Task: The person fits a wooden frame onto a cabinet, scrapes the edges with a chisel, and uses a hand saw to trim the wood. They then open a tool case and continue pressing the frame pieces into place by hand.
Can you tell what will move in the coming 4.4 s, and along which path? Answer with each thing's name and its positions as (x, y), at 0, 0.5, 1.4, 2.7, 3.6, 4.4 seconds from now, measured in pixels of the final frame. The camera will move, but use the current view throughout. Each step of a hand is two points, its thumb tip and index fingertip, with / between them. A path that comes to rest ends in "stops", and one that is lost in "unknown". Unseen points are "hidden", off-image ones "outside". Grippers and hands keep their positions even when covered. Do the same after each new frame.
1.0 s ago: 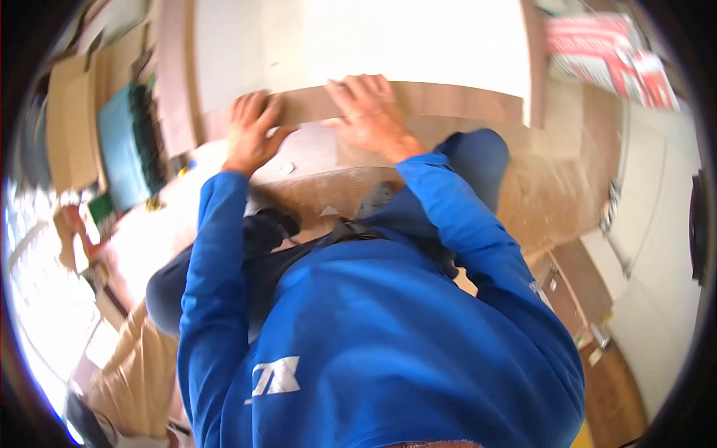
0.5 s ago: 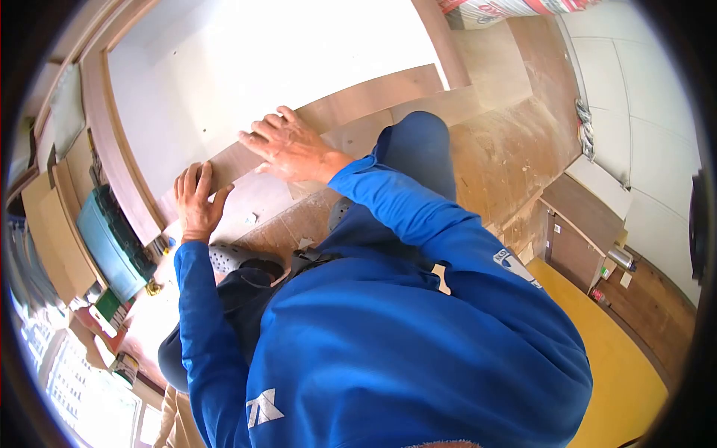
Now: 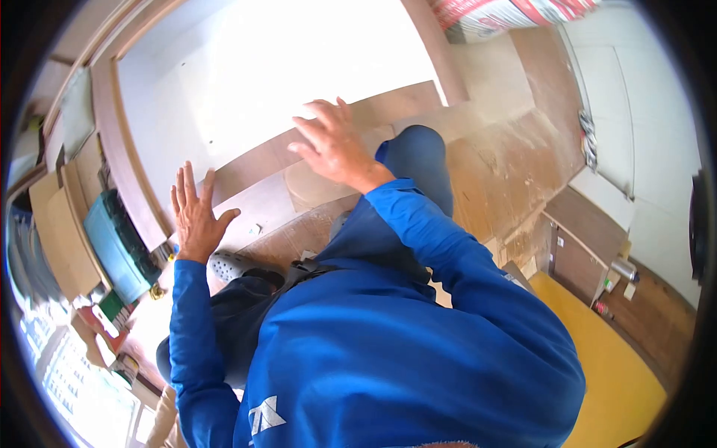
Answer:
wood-grain frame strip: (314, 137) (261, 164) (256, 162) (242, 172) (218, 185) (222, 186)
left hand: (226, 198)/(208, 170) (134, 270)/(126, 266) (162, 241)/(147, 226) stops
right hand: (294, 147)/(297, 120) (269, 170)/(256, 138) (258, 179)/(240, 145) (239, 185)/(223, 162) (168, 238)/(165, 233) (167, 238)/(167, 235)

